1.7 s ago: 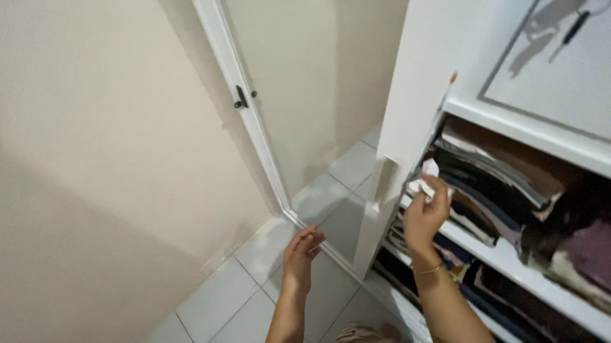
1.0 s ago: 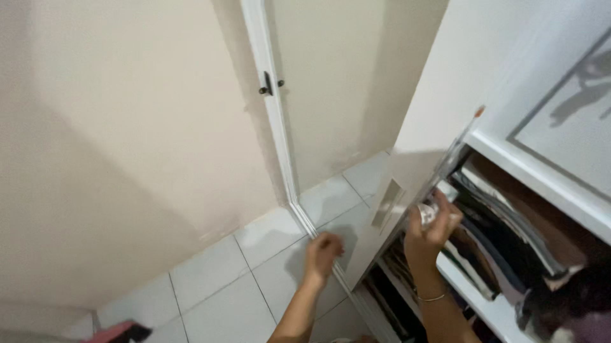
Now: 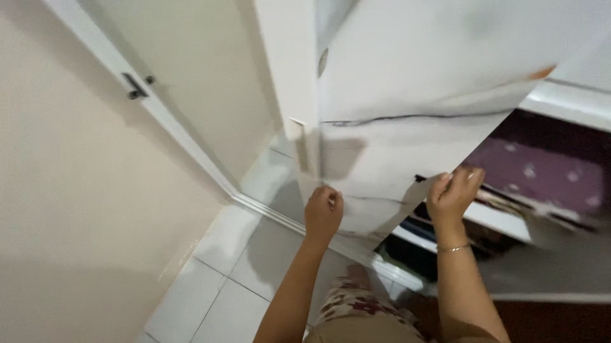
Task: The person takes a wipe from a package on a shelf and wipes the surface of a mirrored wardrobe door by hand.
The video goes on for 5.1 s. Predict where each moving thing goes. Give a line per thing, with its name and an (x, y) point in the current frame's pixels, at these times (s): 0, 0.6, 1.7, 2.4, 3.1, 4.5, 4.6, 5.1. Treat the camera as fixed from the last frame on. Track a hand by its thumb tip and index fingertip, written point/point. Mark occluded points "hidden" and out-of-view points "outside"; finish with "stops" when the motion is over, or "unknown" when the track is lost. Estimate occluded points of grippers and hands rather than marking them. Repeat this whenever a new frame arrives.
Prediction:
white wipe: (400, 187) (454, 219) (339, 200) (298, 146) (300, 143) (254, 88) (259, 118) (247, 125)
marble-patterned sliding wardrobe door: (411, 119) (490, 149) (367, 9) stops
left hand: (339, 195)/(337, 196) (355, 209)/(343, 184) (334, 218)/(332, 207) (263, 220)/(265, 212) (273, 218)/(276, 210) (252, 195)/(254, 185) (244, 195)/(246, 184) (263, 119)/(262, 109)
right hand: (446, 171)/(452, 169) (422, 225)/(439, 199) (342, 205)/(340, 192) (309, 160)/(302, 149) (296, 152)/(306, 136) (251, 123)/(264, 92) (259, 143)/(270, 115) (274, 130)/(275, 129)

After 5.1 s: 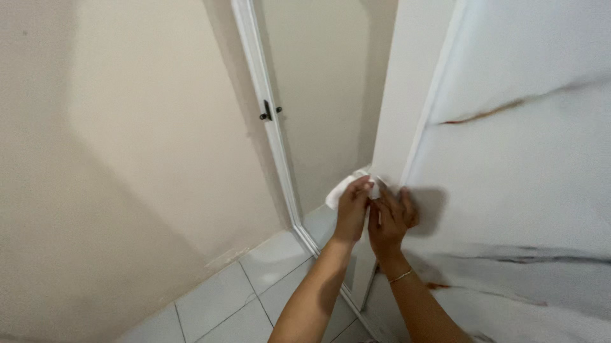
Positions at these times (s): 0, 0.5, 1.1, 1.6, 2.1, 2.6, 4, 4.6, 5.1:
white wipe: (351, 188) (378, 226) (385, 173) (405, 178) (379, 246) (332, 237) (257, 97) (259, 122) (276, 172)
left hand: (367, 188)/(369, 179) (364, 218)/(375, 219) (320, 248)/(325, 242) (303, 254)/(309, 249) (327, 256)/(331, 252) (337, 246)/(334, 237) (259, 97)/(260, 98) (253, 122)/(262, 120) (271, 166)/(279, 167)
right hand: (374, 202)/(375, 201) (378, 238)/(378, 227) (398, 180)/(398, 159) (418, 187)/(409, 172) (383, 250)/(380, 241) (340, 232)/(343, 235) (308, 207)/(308, 198) stops

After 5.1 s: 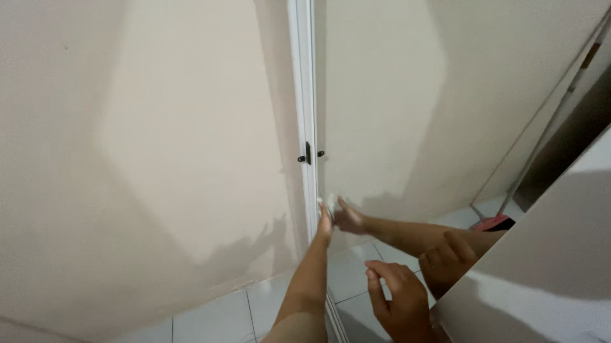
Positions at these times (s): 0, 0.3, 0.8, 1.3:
white wipe: (324, 205) (324, 151) (324, 203) (369, 154)
left hand: (320, 198)/(328, 200) (320, 154)/(326, 154) (316, 198)/(328, 198) (392, 196)/(382, 160)
right hand: (369, 272)/(368, 265) (373, 274)/(373, 266) (377, 283)/(377, 275) (418, 296)/(413, 288)

